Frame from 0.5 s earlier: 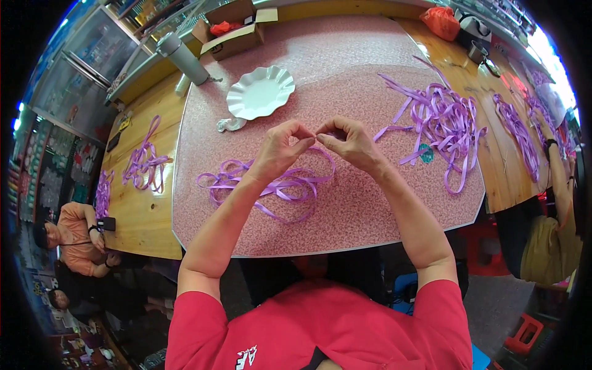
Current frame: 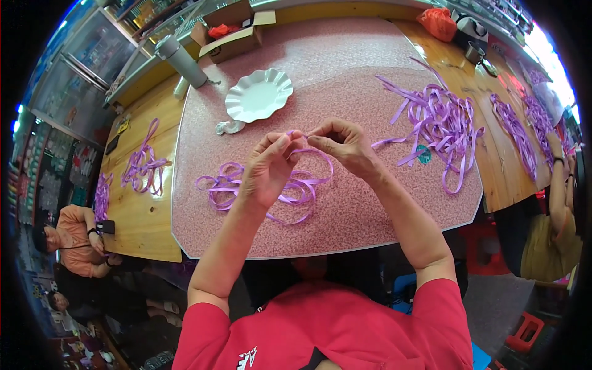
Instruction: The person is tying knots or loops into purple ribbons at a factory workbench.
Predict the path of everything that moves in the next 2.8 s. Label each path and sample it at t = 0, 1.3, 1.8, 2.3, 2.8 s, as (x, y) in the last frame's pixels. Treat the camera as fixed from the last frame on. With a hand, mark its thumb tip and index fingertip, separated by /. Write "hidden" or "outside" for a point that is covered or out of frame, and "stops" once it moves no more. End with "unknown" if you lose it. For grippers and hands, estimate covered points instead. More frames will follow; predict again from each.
left hand: (285, 141)/(285, 138) (311, 147)/(307, 144) (298, 130)/(306, 134) (311, 139)/(311, 136) (311, 132)/(312, 129)
right hand: (312, 142)/(309, 138) (312, 134)/(312, 142) (314, 144)/(314, 135) (317, 140)/(319, 134) (321, 128)/(321, 130)

